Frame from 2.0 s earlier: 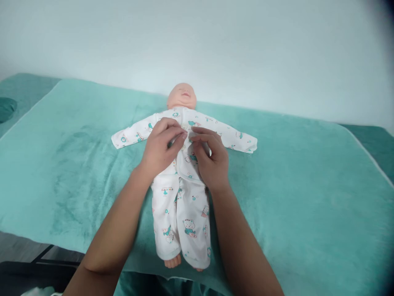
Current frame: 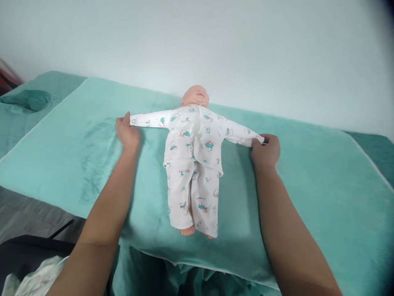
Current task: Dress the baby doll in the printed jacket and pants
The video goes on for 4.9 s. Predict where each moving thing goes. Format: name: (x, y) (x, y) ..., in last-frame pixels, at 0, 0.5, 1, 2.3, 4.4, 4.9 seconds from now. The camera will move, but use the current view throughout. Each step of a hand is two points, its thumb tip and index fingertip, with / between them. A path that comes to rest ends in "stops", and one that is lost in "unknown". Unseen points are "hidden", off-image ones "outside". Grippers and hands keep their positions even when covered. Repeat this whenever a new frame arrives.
crumpled cream baby garment: (36, 278) (36, 278) (36, 278) (36, 278) hidden outside
left hand: (131, 125)/(129, 112) (131, 132)/(129, 116) (155, 182)/(158, 177) (160, 225)/(162, 216) unknown
right hand: (255, 140)/(258, 137) (253, 140)/(259, 130) (212, 212)/(212, 198) (198, 239)/(198, 231) (189, 286)/(183, 289) unknown

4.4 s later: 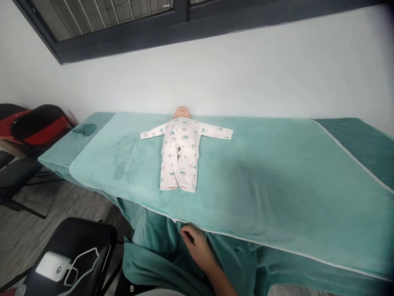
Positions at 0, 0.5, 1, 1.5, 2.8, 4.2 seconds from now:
crumpled cream baby garment: hidden (146, 262) (220, 152) (237, 155) (235, 144) (235, 144)

